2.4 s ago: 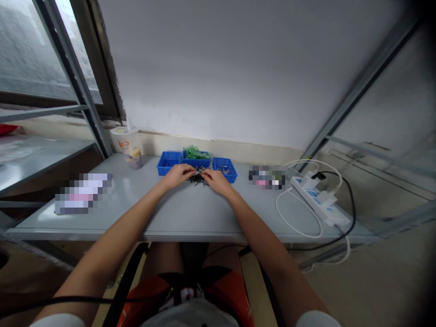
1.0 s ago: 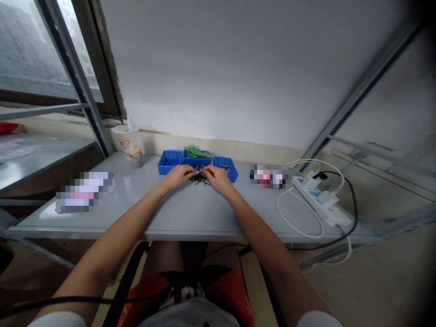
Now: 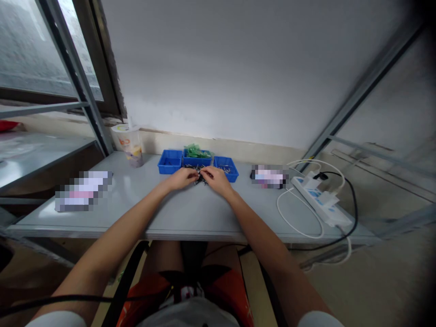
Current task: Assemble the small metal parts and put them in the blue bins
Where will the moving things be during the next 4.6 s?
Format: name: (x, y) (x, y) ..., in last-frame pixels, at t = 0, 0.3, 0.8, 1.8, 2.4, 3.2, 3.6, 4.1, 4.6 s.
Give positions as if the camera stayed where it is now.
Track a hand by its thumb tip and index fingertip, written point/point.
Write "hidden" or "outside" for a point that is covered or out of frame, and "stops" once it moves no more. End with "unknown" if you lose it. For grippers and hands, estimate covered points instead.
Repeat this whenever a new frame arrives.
left hand: (198, 178)/(199, 181) (196, 168)/(197, 169) (200, 173)/(201, 174) (195, 172)/(196, 172) (190, 178)/(192, 176) (188, 175)/(189, 176) (198, 175)/(199, 176) stops
right hand: (202, 172)/(199, 174) (205, 172)/(203, 174) (200, 176)/(198, 179) (205, 172)/(203, 174) (226, 163)/(224, 161) (205, 175)/(202, 174) (203, 176)/(200, 179) (204, 174)/(203, 178) (201, 179)/(198, 181)

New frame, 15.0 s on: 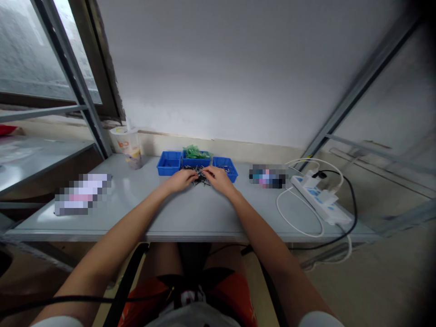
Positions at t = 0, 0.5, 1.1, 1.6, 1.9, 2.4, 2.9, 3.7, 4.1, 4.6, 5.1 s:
left hand: (197, 178)/(199, 181) (196, 170)/(197, 171) (196, 172)/(197, 173) (196, 175)/(199, 177) (197, 175)/(197, 175) (196, 171)/(197, 172) (195, 170)/(193, 176) (192, 185)/(194, 184) (190, 183)/(191, 184) (193, 179)/(194, 180) (196, 177)/(198, 176)
right hand: (204, 172)/(200, 174) (205, 173)/(202, 174) (205, 176)/(202, 177) (204, 171)/(202, 173) (206, 170)/(204, 173) (205, 171)/(205, 175) (205, 174)/(203, 173) (207, 174)/(204, 173) (205, 182)/(201, 182) (203, 178)/(200, 176) (201, 179)/(201, 181)

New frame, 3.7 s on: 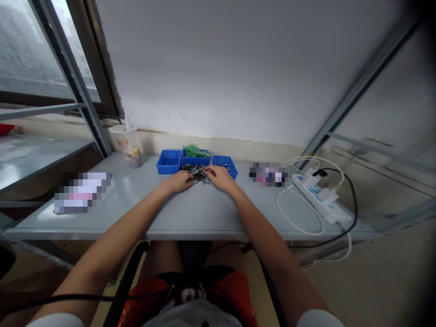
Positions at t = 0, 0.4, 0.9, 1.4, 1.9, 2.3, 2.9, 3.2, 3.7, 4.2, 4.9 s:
left hand: (192, 183)/(194, 183) (189, 181)/(191, 182) (193, 177)/(194, 178) (196, 175)/(197, 175) (198, 177)/(200, 179) (199, 177)/(199, 181) (195, 178)/(195, 179) (197, 177)/(197, 177) stops
right hand: (207, 172)/(204, 171) (204, 180)/(201, 181) (203, 176)/(200, 175) (201, 177)/(201, 179) (201, 176)/(201, 179) (199, 179)/(200, 181) (202, 174)/(200, 175) stops

